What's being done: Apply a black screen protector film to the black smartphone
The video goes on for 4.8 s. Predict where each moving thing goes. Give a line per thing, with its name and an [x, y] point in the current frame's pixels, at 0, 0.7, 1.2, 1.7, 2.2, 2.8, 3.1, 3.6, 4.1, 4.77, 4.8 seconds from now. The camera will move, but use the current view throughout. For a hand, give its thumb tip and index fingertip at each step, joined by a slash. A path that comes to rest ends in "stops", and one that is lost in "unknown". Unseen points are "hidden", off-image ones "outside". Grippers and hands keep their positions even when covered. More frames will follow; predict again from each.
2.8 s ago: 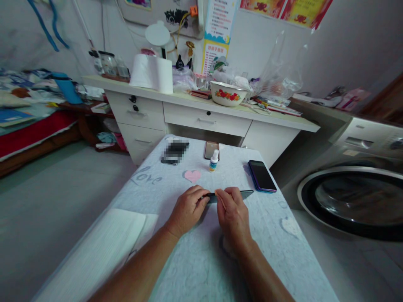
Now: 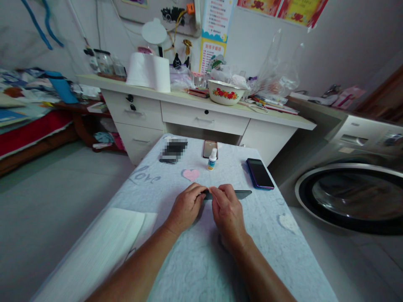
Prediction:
left hand: [204, 195]/[212, 192] [201, 190]/[206, 188] [199, 189]/[204, 186] [202, 192]/[208, 189] [204, 195]/[212, 191] stops
right hand: [217, 195]/[208, 190] [243, 190]/[238, 186] [239, 190]/[234, 186] [226, 192]/[219, 188] [217, 196]/[209, 193] [224, 196]/[216, 190] [224, 195]/[216, 191] [215, 197]/[206, 192] [222, 196]/[214, 192] [216, 197]/[207, 193] [217, 197]/[209, 193]

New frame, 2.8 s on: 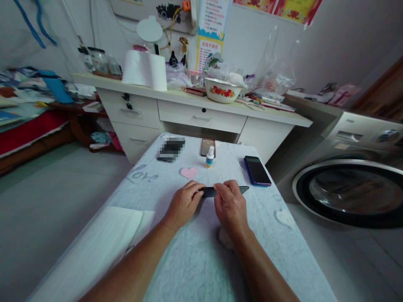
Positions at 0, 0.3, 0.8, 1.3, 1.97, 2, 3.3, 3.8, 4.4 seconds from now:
right hand: [220, 192]/[213, 186] [220, 192]/[212, 188] [212, 194]/[202, 189] [218, 192]/[211, 189] [213, 193]/[204, 190] [214, 193]/[206, 189] [217, 193]/[209, 189] stops

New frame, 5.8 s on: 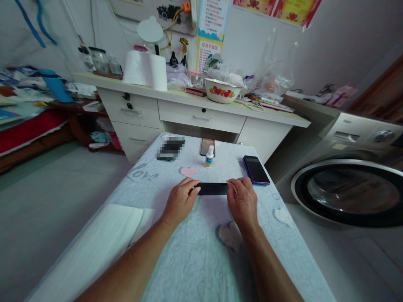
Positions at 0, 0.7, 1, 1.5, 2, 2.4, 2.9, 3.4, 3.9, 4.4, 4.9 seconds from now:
right hand: [232, 185]/[226, 181] [234, 185]/[229, 182] [235, 185]/[230, 182] [236, 185]/[231, 182] [236, 185]/[231, 182] [236, 185]/[231, 182] [236, 185]/[231, 182] [235, 185]/[230, 182] [231, 186]/[226, 182] [223, 187]/[218, 183] [213, 191]/[205, 188]

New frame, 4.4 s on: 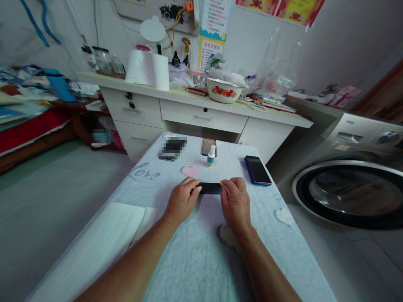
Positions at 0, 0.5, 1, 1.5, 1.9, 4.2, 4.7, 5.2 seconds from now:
left hand: [200, 187]/[205, 184] [202, 191]/[209, 188] [203, 191]/[209, 188] [202, 190]/[207, 187] [203, 189]/[207, 188] [204, 189]/[203, 196] [200, 194]/[201, 198] [193, 180]/[197, 177]
right hand: [225, 186]/[219, 183] [215, 190]/[207, 187] [221, 190]/[213, 185] [241, 185]/[235, 181] [248, 183]/[243, 180] [247, 188]/[242, 188] unknown

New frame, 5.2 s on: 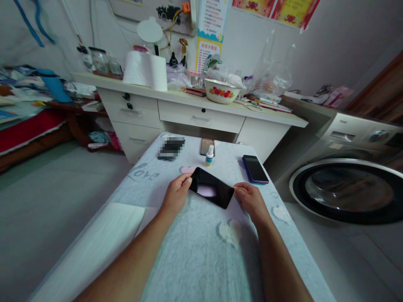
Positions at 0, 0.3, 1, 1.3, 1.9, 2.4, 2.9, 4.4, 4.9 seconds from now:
black smartphone: [212, 188] [208, 197] [209, 206] [209, 210] stops
left hand: [192, 179]/[196, 176] [191, 178]/[193, 178] [194, 185]/[199, 180] [196, 190]/[202, 184] [198, 194]/[206, 184] [197, 193]/[201, 186] stops

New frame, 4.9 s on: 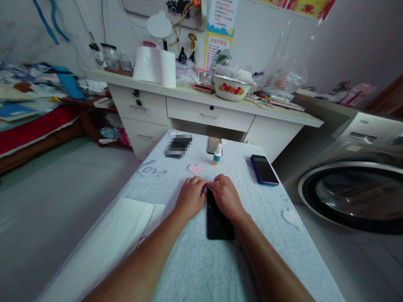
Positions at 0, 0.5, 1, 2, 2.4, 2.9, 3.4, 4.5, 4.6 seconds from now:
right hand: [211, 186]/[207, 188] [220, 186]/[217, 190] [228, 187]/[224, 189] [211, 187]/[208, 188] [220, 186]/[217, 190] [229, 187]/[224, 189] [230, 190]/[225, 193] [220, 186]/[217, 190] [217, 187]/[214, 190]

